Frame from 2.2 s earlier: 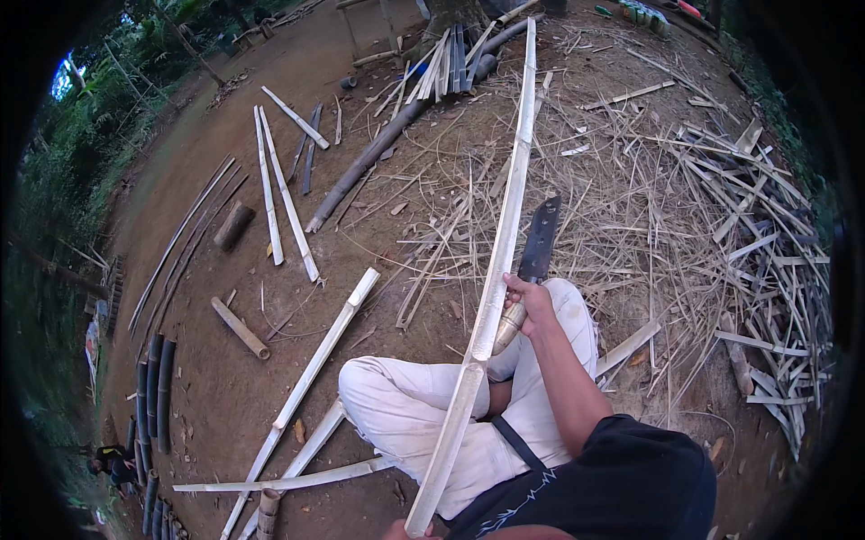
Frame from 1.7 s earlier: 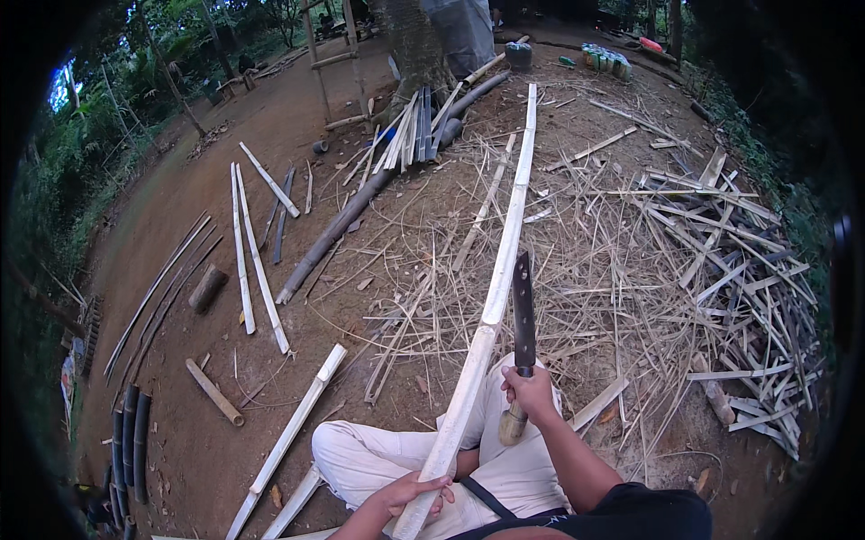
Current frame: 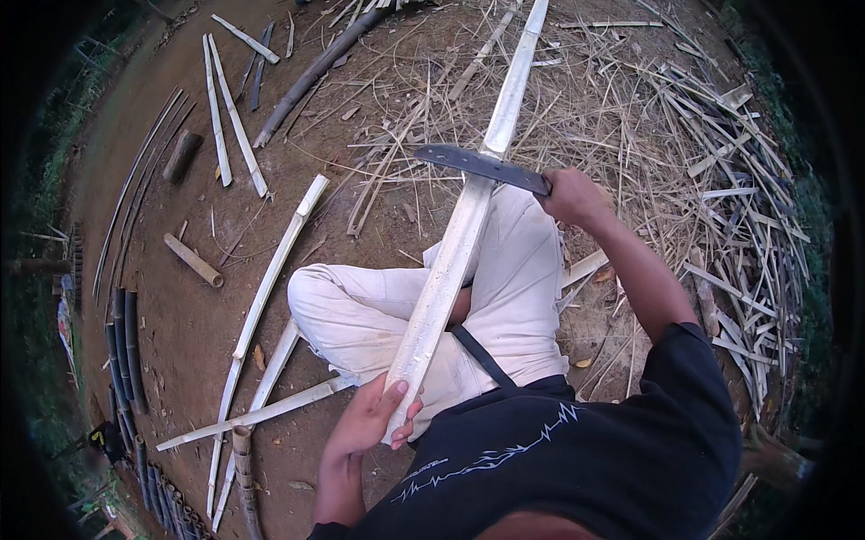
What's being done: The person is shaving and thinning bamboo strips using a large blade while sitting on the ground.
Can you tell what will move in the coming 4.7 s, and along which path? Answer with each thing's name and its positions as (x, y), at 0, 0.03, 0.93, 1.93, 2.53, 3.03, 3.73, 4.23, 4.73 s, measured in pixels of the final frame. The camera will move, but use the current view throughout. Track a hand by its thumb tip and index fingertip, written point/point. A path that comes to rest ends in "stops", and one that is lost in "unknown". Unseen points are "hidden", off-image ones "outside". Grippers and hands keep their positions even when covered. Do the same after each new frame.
long split bamboo strip: (495, 146) (495, 142) (494, 133) (458, 157) (436, 151) (438, 161) (476, 148) (446, 147) (444, 144)
machete with holes in its blade: (503, 173) (505, 170) (491, 182) (492, 125) (469, 155) (550, 147) (541, 196) (455, 177) (449, 183)
left hand: (409, 378)/(420, 382) (409, 377)/(419, 380) (400, 398)/(411, 384) (334, 443)/(345, 435) (303, 461)/(313, 464) (313, 478)/(323, 479) (411, 366)/(419, 379) (373, 397)/(379, 406) (336, 442)/(342, 450)
right hand: (536, 198)/(544, 193) (537, 197)/(544, 191) (530, 200)/(539, 195) (527, 160)/(536, 155) (513, 152)/(516, 143) (546, 155)/(557, 165) (559, 239)/(569, 241) (495, 202)/(508, 200) (497, 187)/(505, 178)

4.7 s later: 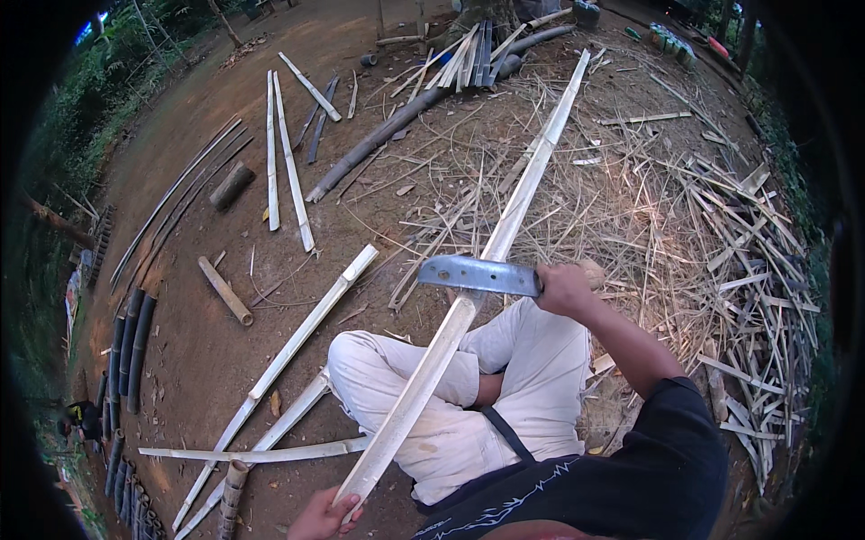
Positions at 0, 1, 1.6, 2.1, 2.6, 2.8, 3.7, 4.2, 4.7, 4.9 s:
long split bamboo strip: (500, 240) (471, 268) (495, 235) (522, 226) (543, 206) (556, 179) outside (253, 459) (431, 449) (449, 410)
machete with holes in its blade: (503, 278) (556, 173) (594, 323) (600, 350) stops
left hand: (356, 496)/(360, 505) (297, 530)/(305, 538) (365, 486)/(367, 497) (406, 485)/(400, 481) (382, 498)/(357, 485) (385, 478)/(357, 469) (477, 321)/(451, 270) (349, 429)/(275, 409) (449, 439)/(458, 454) (442, 429)/(438, 456)
right hand: (539, 283)/(546, 275) (571, 205)/(578, 202) (592, 352)/(604, 353) (541, 259)/(538, 270) (496, 238)/(503, 250) (507, 216)/(519, 223) (378, 67)/(390, 64) (385, 283)/(371, 283) (476, 351)/(471, 350) (481, 352)/(464, 346)

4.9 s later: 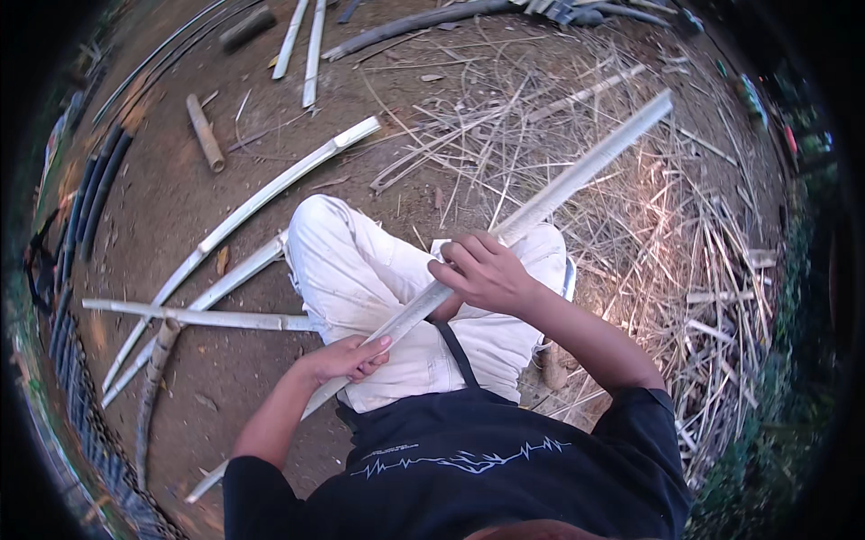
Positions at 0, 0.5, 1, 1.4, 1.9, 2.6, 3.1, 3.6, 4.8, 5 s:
long split bamboo strip: (403, 321) (364, 322) (365, 314) (386, 331) (388, 329) (393, 332) (386, 348) (364, 349) (383, 344) (384, 347)
machete with holes in its blade: (568, 286) (568, 286) (561, 314) (614, 292) (420, 309) (489, 252) (649, 140) (677, 156) (573, 253) (524, 312)
left hand: (388, 338)/(374, 365) (357, 350)/(335, 334) (372, 334)/(344, 323) (387, 337)/(375, 327) (396, 331)/(389, 341) (397, 336)/(384, 350) (387, 357)/(376, 364) (360, 363)/(353, 370) (374, 371)/(373, 365) (369, 378)/(364, 377)
right hand: (459, 272)/(445, 259) (557, 254)/(561, 249) (535, 351)/(563, 341) (592, 319)/(609, 314) (497, 321)/(471, 293) (564, 266)/(547, 235) (653, 193)/(653, 160) (666, 179)/(676, 165) (555, 284)/(572, 285) (558, 297)/(569, 295)

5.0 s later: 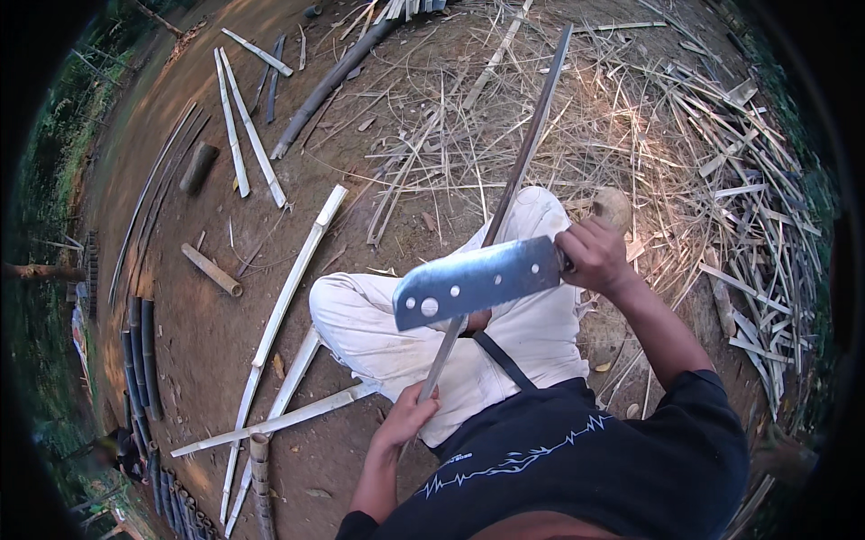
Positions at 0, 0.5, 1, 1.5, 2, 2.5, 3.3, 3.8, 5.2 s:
long split bamboo strip: (435, 371) (432, 363) (425, 365) (431, 367) (428, 377) (429, 374) (421, 388) (414, 402) (448, 306)
machete with holes in its blade: (503, 273) (536, 158) (520, 175) (550, 103) (520, 148) (503, 237) (535, 84) (534, 55) (488, 209)
left hand: (435, 405)/(431, 406) (431, 399)/(425, 398) (423, 385)/(432, 395) (448, 390)/(434, 399) (442, 402)/(427, 407) (442, 409)/(422, 410) (438, 425)/(421, 424) (432, 425)/(421, 426) (452, 304)/(459, 330)
right hand: (560, 242)/(568, 233) (587, 168)/(597, 164) (557, 215)/(569, 212) (578, 164)/(591, 166) (561, 188)/(577, 187) (557, 210)/(565, 198) (573, 119)/(582, 112) (564, 89)/(578, 92) (549, 229)/(558, 218)

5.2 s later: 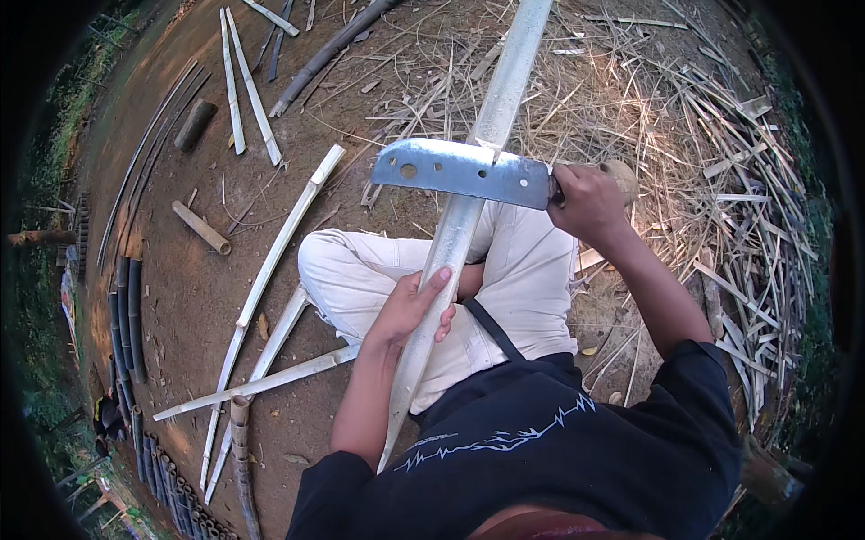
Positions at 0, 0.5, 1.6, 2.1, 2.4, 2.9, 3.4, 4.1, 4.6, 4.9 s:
long split bamboo strip: (441, 270) (436, 295) (351, 360) (348, 329) (371, 335) (369, 356) (379, 351) (415, 280) (436, 218) (432, 231)
machete with holes in its blade: (489, 175) (489, 223) (586, 205) hidden hidden hidden hidden hidden (590, 281) (591, 266)
left hand: (446, 269)/(450, 296) (437, 299)/(441, 324) (349, 360)/(360, 378) (366, 312)/(341, 311) (393, 307)/(365, 306) (354, 353)/(333, 362) (341, 457)/(353, 459) (374, 372)/(388, 360) (425, 300)/(390, 272) (424, 308)/(428, 303)
right hand: (550, 203)/(561, 192) (551, 192)/(562, 185) (586, 243)/(600, 248) (586, 282)/(600, 279) (585, 193)/(601, 181) (386, 262)/(370, 248) (392, 282)/(372, 273) (603, 229)/(619, 220) (579, 307)/(594, 296) (589, 292)/(599, 297)

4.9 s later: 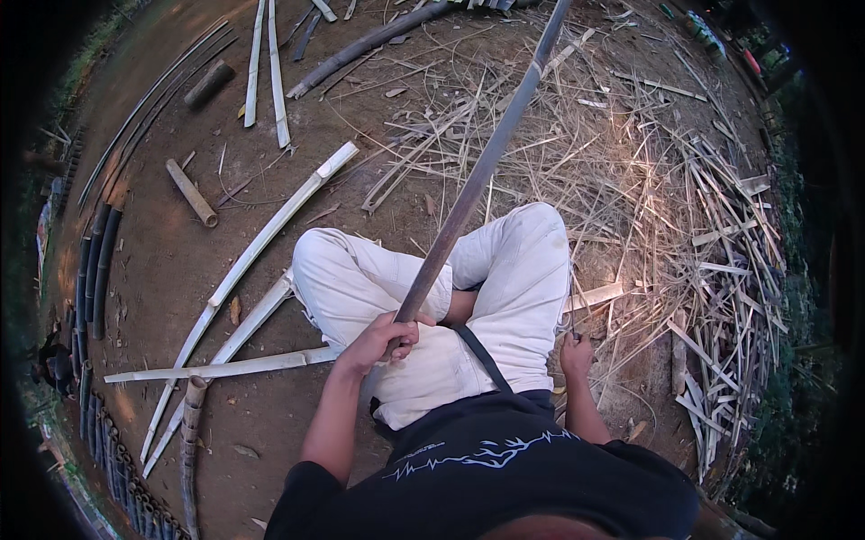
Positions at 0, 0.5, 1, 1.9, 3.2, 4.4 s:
long split bamboo strip: (439, 252) (440, 255) (446, 247) (444, 258) (466, 247) (444, 180)
machete with holes in its blade: (572, 310) (431, 304) (479, 211) (546, 113) (518, 185) (535, 278)
left hand: (419, 327)/(421, 322) (437, 331)/(427, 327) (440, 332)/(414, 329) (428, 361)/(403, 353) (431, 361)/(420, 342) (439, 244)/(393, 202)
right hand: (566, 334)/(574, 340) (488, 320)/(498, 303) (529, 232)/(542, 222) (576, 157)/(587, 155) (571, 226)/(579, 222) (547, 317)/(555, 312)

